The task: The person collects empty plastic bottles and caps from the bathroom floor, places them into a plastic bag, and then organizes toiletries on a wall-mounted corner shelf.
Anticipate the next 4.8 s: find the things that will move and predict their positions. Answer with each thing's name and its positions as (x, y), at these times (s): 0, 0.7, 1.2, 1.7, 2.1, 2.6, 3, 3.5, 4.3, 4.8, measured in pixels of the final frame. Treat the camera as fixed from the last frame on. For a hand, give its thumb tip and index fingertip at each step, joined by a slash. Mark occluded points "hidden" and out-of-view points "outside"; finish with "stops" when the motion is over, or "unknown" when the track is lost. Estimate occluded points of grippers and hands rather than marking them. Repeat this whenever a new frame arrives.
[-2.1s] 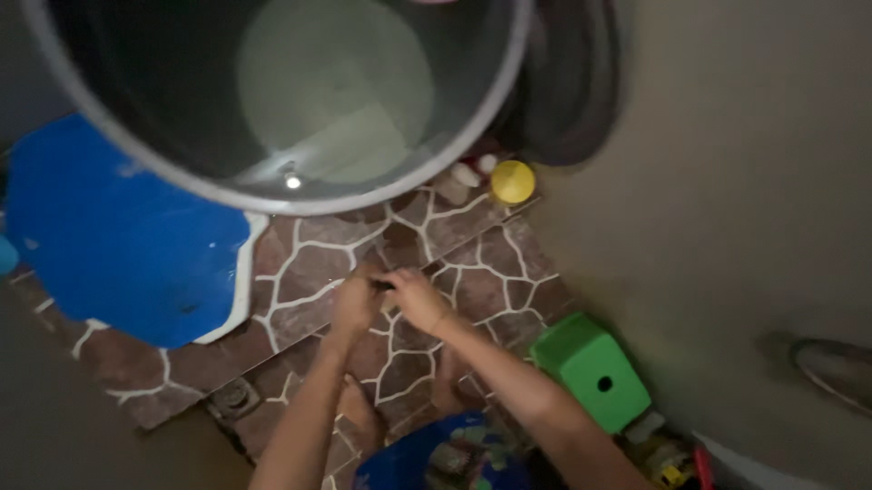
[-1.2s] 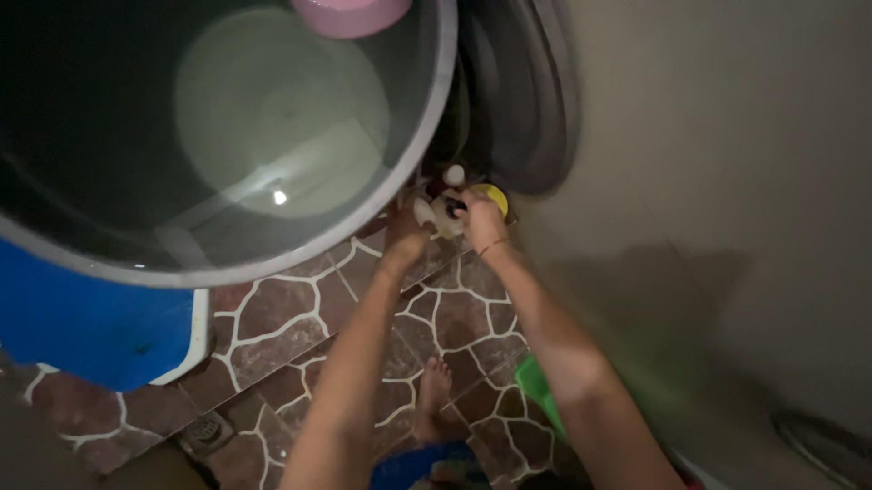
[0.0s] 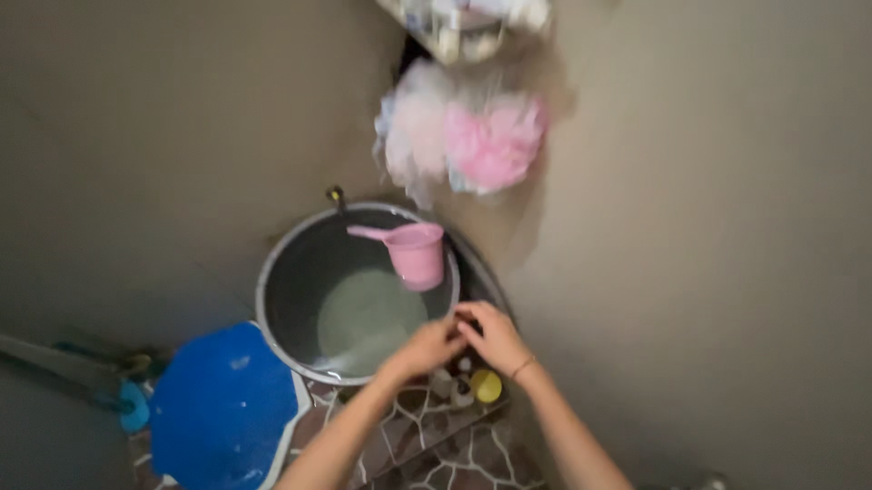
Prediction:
left hand: (465, 343)/(467, 327) (416, 237)/(427, 209) (438, 141)/(449, 113) (492, 8)/outside outside outside outside outside outside outside
right hand: (462, 325)/(459, 309) (450, 212)/(449, 179) (503, 47)/(501, 5) outside outside outside outside outside outside outside

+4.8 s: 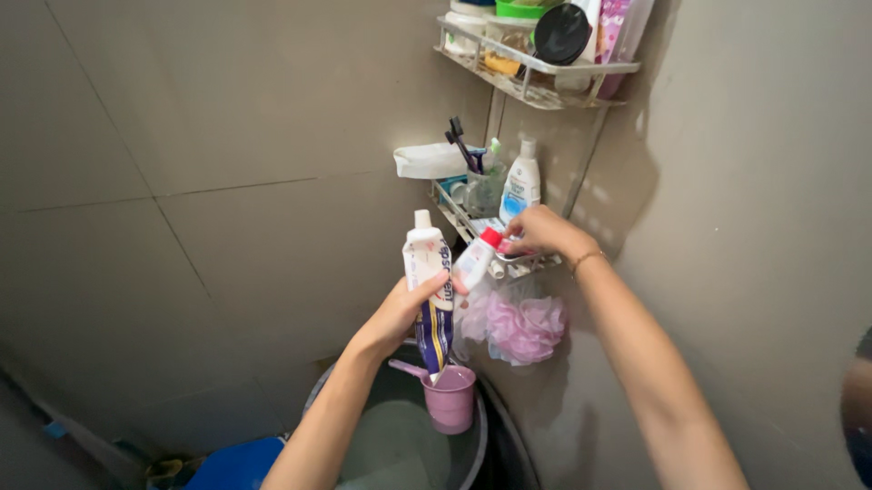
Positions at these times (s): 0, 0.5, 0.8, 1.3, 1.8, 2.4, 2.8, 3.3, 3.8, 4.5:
white and purple Pepsodent toothpaste tube: (431, 290) (413, 288) (414, 272) (435, 264) (434, 250) (420, 219) (427, 228) (430, 223) (543, 184) (515, 145)
small white tube with red cap: (476, 259) (448, 249) (433, 229) (456, 219) (454, 208) (528, 148) (483, 152) (477, 163) (464, 159) (464, 159)
red toothpaste tube with white cap: hidden (498, 248) (512, 237) (475, 250) (495, 220) (532, 157) (494, 145) (510, 152) (606, 201) (544, 178)
left hand: (443, 274)/(460, 289) (423, 271)/(444, 281) (422, 254)/(441, 257) (457, 251)/(463, 246) (447, 239)/(460, 241) (429, 202)/(451, 218) (438, 208)/(460, 228) (441, 204)/(464, 222) (545, 196)/(540, 184) (489, 179)/(468, 157)
right hand: (509, 251)/(510, 236) (506, 257)/(506, 246) (515, 237)/(514, 230) (472, 237)/(467, 235) (507, 187)/(497, 180) (525, 142)/(544, 121) (488, 144)/(493, 129) (497, 151)/(495, 146) (552, 166)/(562, 151) (525, 161)/(538, 157)

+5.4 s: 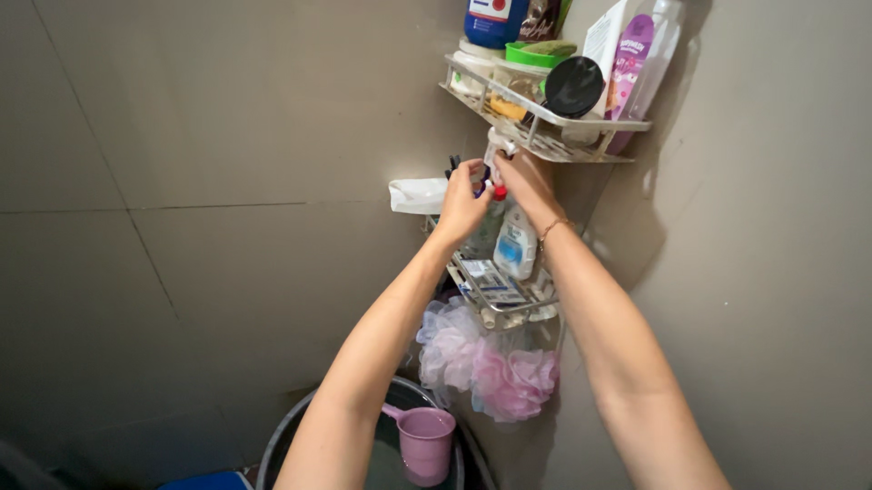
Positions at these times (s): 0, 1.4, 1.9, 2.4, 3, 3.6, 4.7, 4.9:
white and purple Pepsodent toothpaste tube: (496, 157) (509, 157) (514, 193) stops
red toothpaste tube with white cap: hidden hidden (531, 167) (525, 168) (555, 262) (556, 265) (506, 271) (506, 269)
blue and white Clear shampoo sachet: (492, 282) (492, 282) (492, 282) (492, 282) (479, 269) (472, 262) (450, 214) (449, 221)
left hand: (492, 187)/(479, 161) (478, 181)/(451, 145) (462, 212)/(438, 174) (467, 213)/(446, 175) (459, 229)/(456, 217) (460, 246)/(456, 232) (444, 212)/(431, 187) (439, 219)/(441, 190)
right hand: (498, 156)/(501, 160) (493, 155)/(504, 152) (501, 175)/(521, 179) (492, 178)/(526, 147) (488, 275)/(478, 267) (488, 263)/(486, 255) (511, 295)/(482, 272) (511, 279)/(487, 267)

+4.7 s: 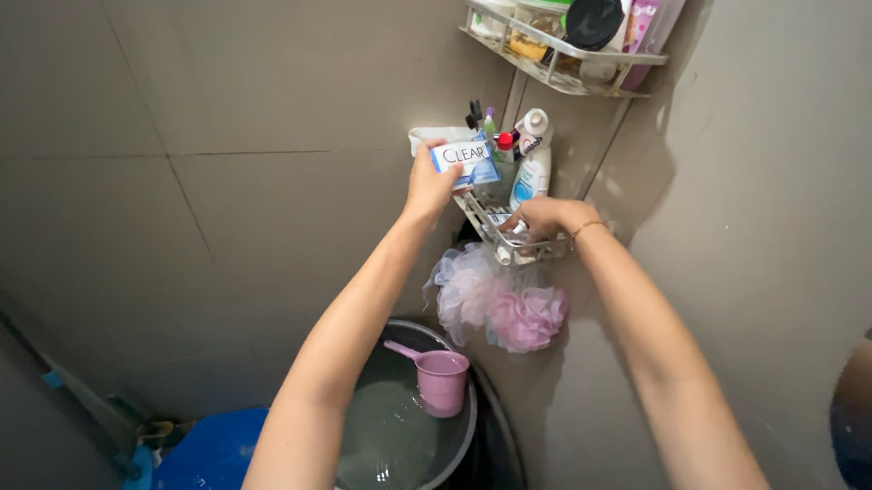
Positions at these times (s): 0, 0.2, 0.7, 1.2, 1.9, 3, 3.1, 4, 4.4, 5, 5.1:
red toothpaste tube with white cap: (523, 227) (523, 225) (590, 208) (578, 207) hidden hidden hidden (582, 224) (571, 220) (572, 241) (574, 245)
blue and white Clear shampoo sachet: (466, 163) (465, 170) (523, 161) (507, 159) (471, 175) (465, 189) (467, 190) (474, 190) (497, 183) (459, 180) (454, 182)
small white and green tube: hidden hidden hidden hidden (503, 258) (503, 258) (503, 258) (529, 181) (508, 166) (447, 163) (444, 164)
left hand: (460, 167)/(447, 142) (455, 175)/(457, 144) (498, 166)/(499, 163) (497, 157)/(503, 165) (461, 170)/(467, 175) (456, 184)/(463, 186) (458, 186)/(464, 188) (464, 181)/(471, 188) (512, 185)/(512, 180) (466, 180)/(457, 168) (462, 181)/(455, 170)
right hand: (527, 251)/(498, 229) (527, 236)/(504, 224) (534, 164)/(541, 172) (524, 163)/(528, 169) (498, 231)/(526, 227) (492, 243)/(519, 243) (490, 243)/(520, 245) (535, 183)/(535, 182) (514, 170)/(515, 167) (505, 231)/(530, 219) (504, 234)/(529, 225)

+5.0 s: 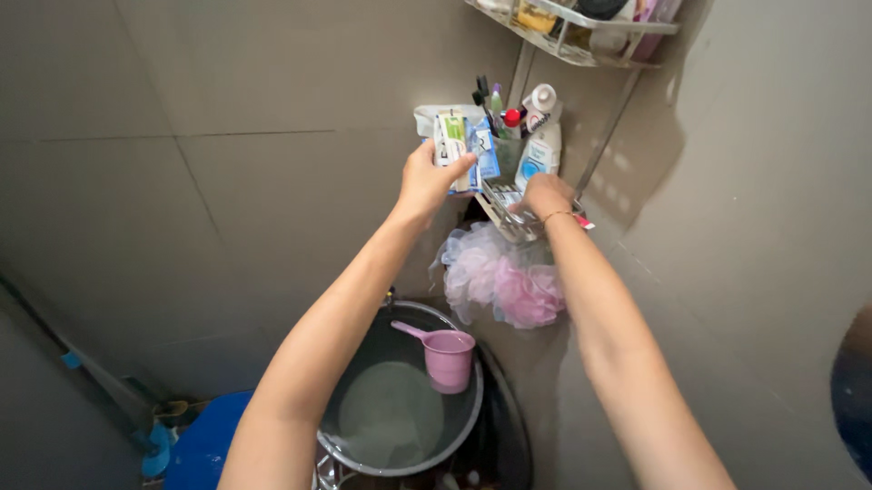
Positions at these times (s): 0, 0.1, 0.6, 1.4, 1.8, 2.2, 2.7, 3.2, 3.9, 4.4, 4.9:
red toothpaste tube with white cap: (580, 220) (583, 224) hidden hidden (627, 156) (658, 223) (588, 229) (568, 154) (645, 220) (657, 202) (613, 137)
blue and white Clear shampoo sachet: (465, 157) (459, 159) (448, 167) (469, 170) (522, 183) (530, 181) hidden hidden (525, 161) (540, 175) hidden
blue and white Clear shampoo sachet: (514, 203) (513, 202) (518, 213) (525, 185) (588, 182) (561, 161) (526, 152) (526, 154) (566, 145) (578, 158) (541, 171)
blue and white Clear shampoo sachet: (485, 148) (481, 149) (469, 160) (489, 159) (548, 178) hidden hidden hidden hidden (601, 191) (586, 162)
small white and green tube: (452, 140) (450, 141) (440, 151) (457, 154) (501, 168) (500, 162) (492, 153) (486, 152) (492, 163) (509, 167) (501, 163)
left hand: (472, 157)/(463, 146) (468, 158)/(461, 148) (458, 169)/(451, 157) (473, 164)/(472, 159) (513, 180)/(519, 175) (518, 172)/(528, 170) (515, 158)/(527, 151) (512, 155)/(523, 147) (514, 158)/(538, 146) (528, 159)/(554, 157) (529, 164)/(544, 155)
right hand: (512, 211)/(538, 198) (511, 213)/(537, 204) (515, 229)/(542, 228) (538, 186)/(544, 176) (595, 170)/(598, 161) (588, 146)/(591, 147) (546, 155)/(555, 157) (539, 161)/(550, 158) (582, 140)/(591, 138) (607, 139)/(595, 134) (593, 138)/(583, 116)

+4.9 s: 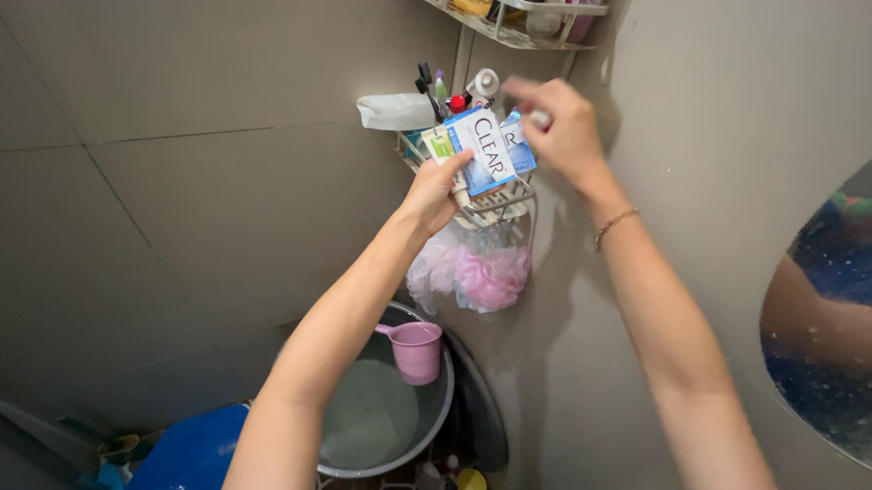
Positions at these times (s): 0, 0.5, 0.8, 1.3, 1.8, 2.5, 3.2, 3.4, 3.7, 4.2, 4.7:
red toothpaste tube with white cap: (541, 120) (580, 187) (547, 196) (552, 196) hidden hidden (558, 196) (546, 200) (552, 192) (561, 181) hidden
blue and white Clear shampoo sachet: (481, 151) (453, 144) (444, 142) hidden hidden hidden hidden hidden hidden hidden hidden
blue and white Clear shampoo sachet: (519, 144) (516, 127) (493, 110) (441, 141) (484, 133) (494, 190) (466, 152) (452, 144) (422, 151) (409, 147) (405, 142)
small white and green tube: (441, 150) (415, 149) (408, 151) (407, 149) (413, 158) (401, 174) (420, 144) (405, 139) (378, 151) (362, 152) (360, 148)
white bottle with blue label: (470, 151) (470, 151) (470, 151) (470, 151) (470, 151) (470, 151) (470, 151) (470, 151) (463, 154) (487, 154) (485, 161)
left hand: (468, 149)/(481, 140) (439, 147)/(451, 138) (425, 139)/(442, 133) (429, 139)/(442, 132) (430, 152)/(439, 155) (415, 164)/(431, 170) (448, 145)/(447, 155) (441, 139)/(439, 145) (413, 146)/(412, 154) (396, 143)/(395, 154) (393, 138)/(393, 148)
right hand: (524, 122)/(513, 101) (535, 110)/(537, 117) (521, 111)/(520, 112) (481, 133)/(482, 116) (490, 130)/(499, 126) (499, 190)/(503, 184) (480, 147)/(491, 148) (475, 130)/(481, 144) (493, 120)/(489, 89) (512, 111)/(523, 110) (498, 132)/(516, 117)

